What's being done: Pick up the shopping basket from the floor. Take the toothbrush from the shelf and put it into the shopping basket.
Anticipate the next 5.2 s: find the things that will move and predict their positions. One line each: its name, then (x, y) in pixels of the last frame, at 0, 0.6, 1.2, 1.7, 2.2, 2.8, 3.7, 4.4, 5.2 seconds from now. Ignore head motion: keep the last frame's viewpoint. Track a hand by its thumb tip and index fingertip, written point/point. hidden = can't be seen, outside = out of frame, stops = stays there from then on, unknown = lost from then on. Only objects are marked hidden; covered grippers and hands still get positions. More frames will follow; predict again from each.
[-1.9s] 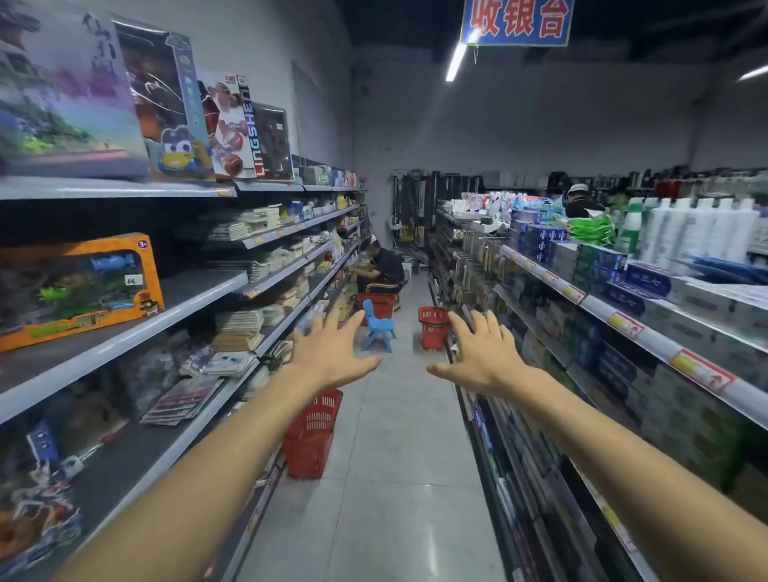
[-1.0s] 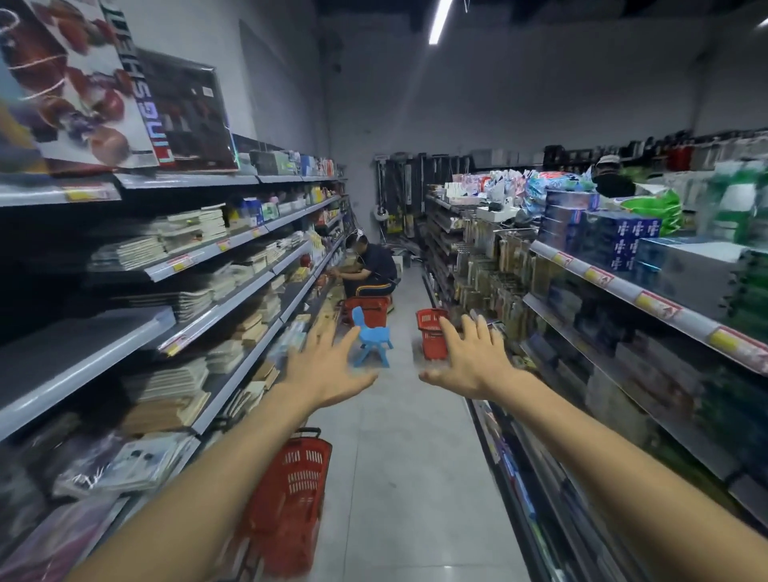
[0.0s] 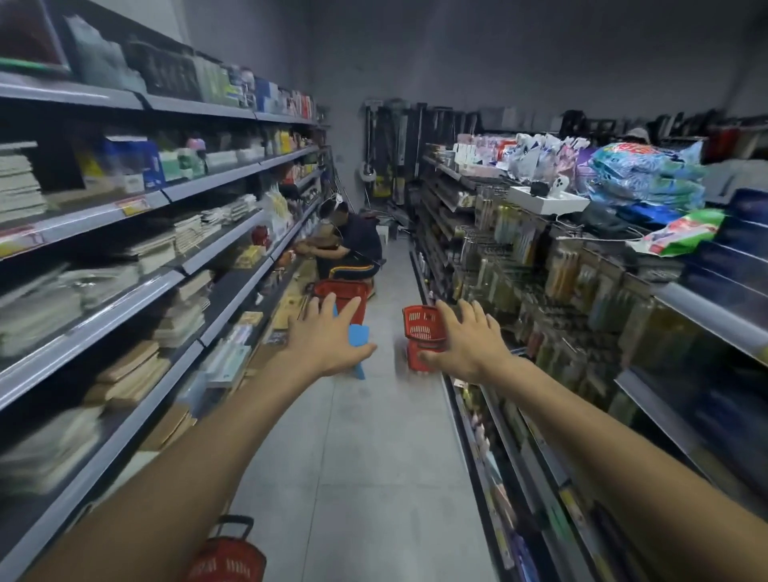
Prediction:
left hand: (376, 343)/(355, 295) (403, 267)/(394, 244) (394, 242)/(390, 229) (405, 241)/(407, 232) (418, 244)/(424, 239) (427, 258)/(438, 260) (428, 314)/(439, 309) (413, 291)/(423, 285) (435, 294)/(444, 287)
right hand: (417, 352)/(441, 299) (427, 271)/(444, 248) (409, 246)/(423, 234) (417, 248)/(431, 240) (429, 254)/(444, 251) (431, 266)/(446, 268) (427, 319)/(441, 318) (412, 298)/(424, 294) (437, 300)/(449, 295)

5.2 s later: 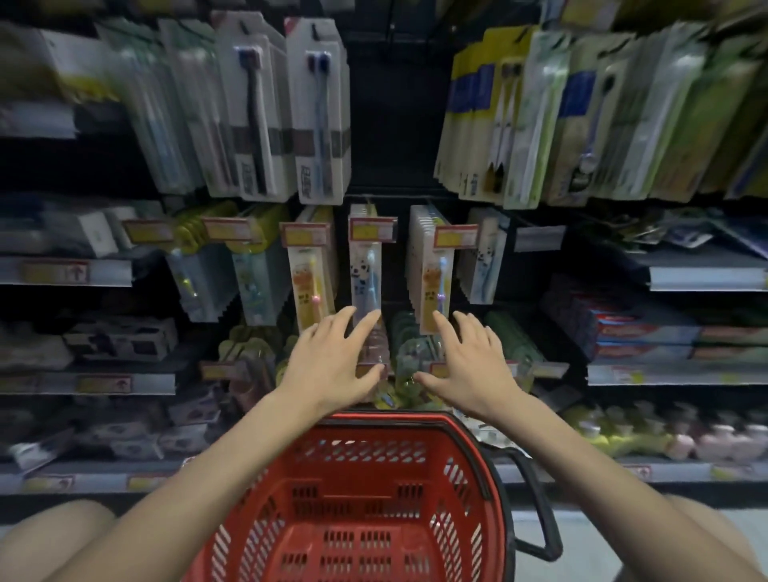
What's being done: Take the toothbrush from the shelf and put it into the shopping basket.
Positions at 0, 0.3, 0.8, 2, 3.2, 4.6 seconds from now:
bunch of yellow frog toothbrush packs: (434, 278) (434, 278) (434, 278) (439, 279) (434, 286) (443, 296)
left hand: (385, 360)/(375, 303) (401, 355)/(389, 298) (431, 292)/(415, 255) (441, 257)/(420, 229) (440, 250)/(421, 231) (437, 254)/(432, 245)
right hand: (412, 368)/(439, 307) (429, 355)/(455, 291) (443, 298)/(461, 269) (434, 249)/(438, 239) (430, 256)/(430, 260) (439, 255)/(433, 250)

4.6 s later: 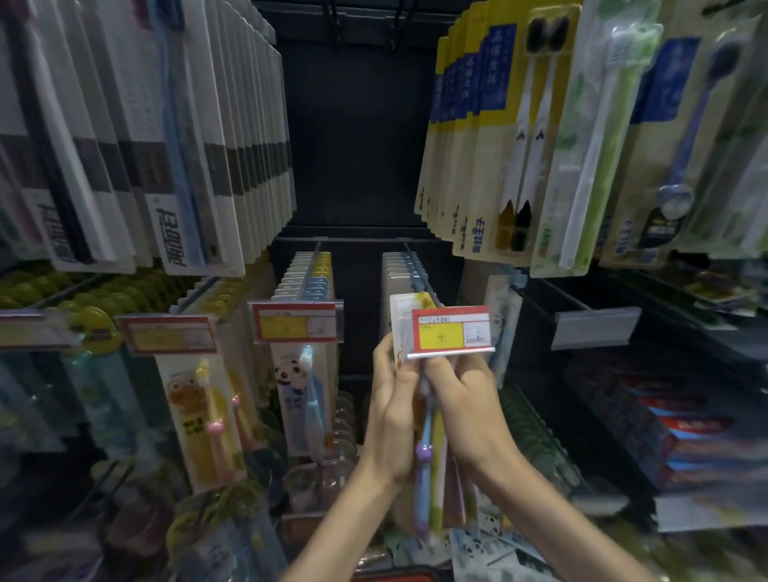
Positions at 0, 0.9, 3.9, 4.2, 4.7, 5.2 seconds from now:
bunch of yellow frog toothbrush packs: (432, 420) (449, 484) outside outside outside outside
left hand: (419, 357)/(412, 327) (437, 392)/(431, 359) outside outside outside outside
right hand: (422, 357)/(412, 344) (433, 380)/(432, 359) (357, 514)/(322, 560) (357, 506)/(326, 556) (368, 506)/(348, 549) (371, 498)/(346, 545)

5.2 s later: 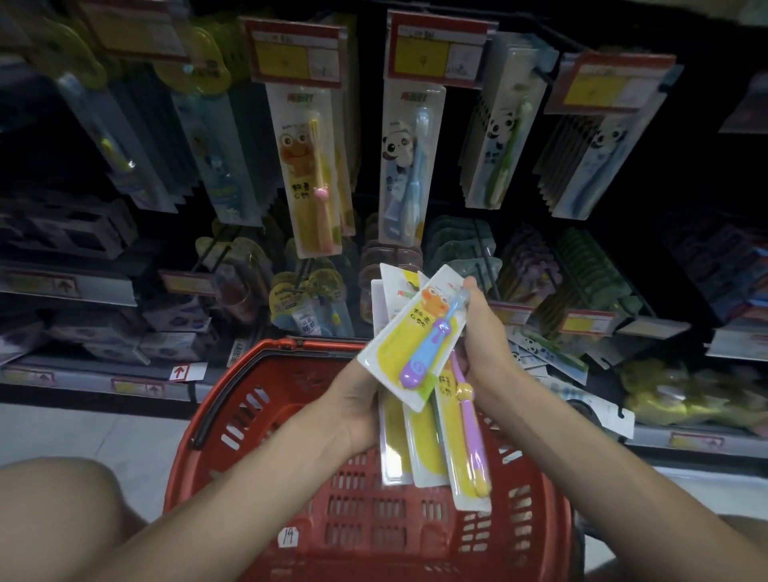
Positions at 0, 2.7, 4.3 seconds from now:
bunch of yellow frog toothbrush packs: (428, 384) (427, 371) (419, 362)
left hand: (436, 350)/(439, 361) (442, 345)/(444, 340) (412, 305)/(444, 319)
right hand: (459, 280)/(437, 308) (462, 318)/(427, 286) (420, 307)/(429, 308)

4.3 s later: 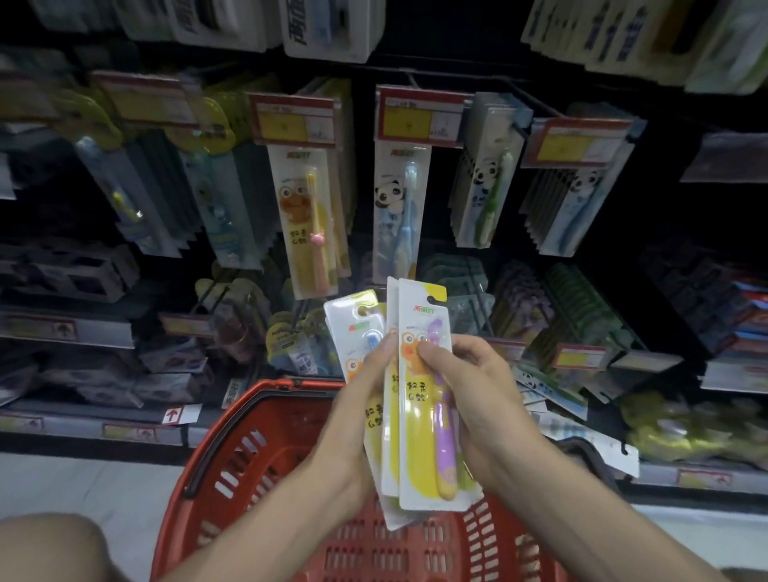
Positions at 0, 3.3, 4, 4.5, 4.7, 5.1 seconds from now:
bunch of yellow frog toothbrush packs: (414, 402) (150, 136) (87, 156) (241, 339) (321, 387) (389, 389)
bunch of blue panda toothbrush packs: (400, 204) (404, 215) (420, 254) (477, 375) (475, 417) (452, 428)
panda pack with blue toothbrush: (400, 206) (403, 217) (428, 254) (509, 378) (508, 420) (484, 430)
left hand: (406, 344)/(437, 358) (331, 313)/(336, 296) (316, 316)/(318, 291) (331, 381)/(331, 357) (389, 409)/(367, 380) (421, 418)/(420, 399)
right hand: (414, 346)/(422, 347) (369, 160)/(373, 158) (389, 216)/(414, 174) (486, 316)/(462, 294) (484, 348)/(457, 327) (471, 352)/(448, 339)

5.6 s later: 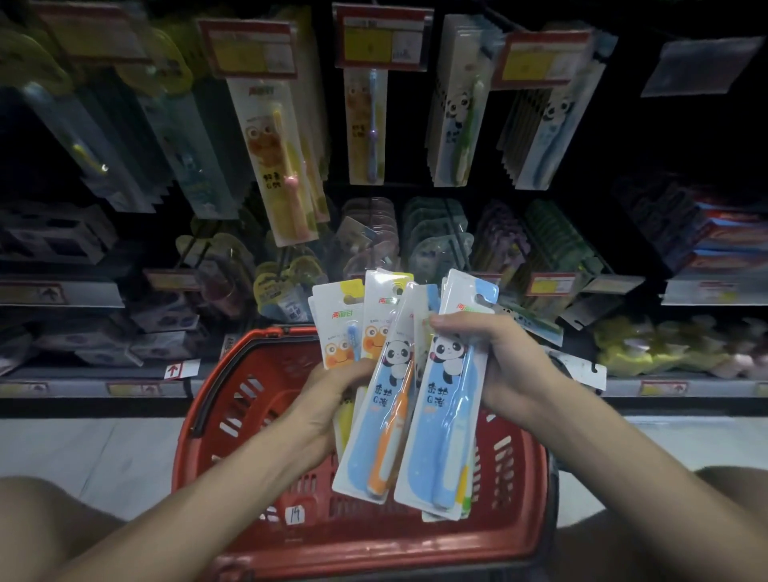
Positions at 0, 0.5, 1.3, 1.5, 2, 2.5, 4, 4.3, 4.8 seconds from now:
bunch of yellow frog toothbrush packs: (356, 350) (324, 417) (373, 462) (369, 458) (358, 470) (358, 470) (358, 470) hidden hidden
bunch of blue panda toothbrush packs: (422, 394) (440, 404) (476, 404) (473, 406) (440, 394) (410, 331) (391, 251) stops
panda pack with blue toothbrush: (448, 394) (459, 405) (486, 397) (482, 398) (453, 389) (431, 327) (484, 203) (472, 135) (467, 127)
left hand: (388, 374)/(392, 361) (349, 422)/(345, 402) (374, 486)/(370, 438) (369, 483)/(362, 444) (370, 413)/(367, 405) (412, 291)/(445, 309) (426, 244)/(422, 247) (420, 240)/(422, 237) (432, 239)/(421, 239)
right hand: (432, 327)/(412, 323) (447, 344)/(428, 333) (465, 355)/(459, 343) (462, 359)/(456, 349) (426, 344)/(419, 337) (421, 265)/(405, 253) (487, 178)/(492, 175) (475, 125)/(478, 119) (472, 115)/(479, 113)

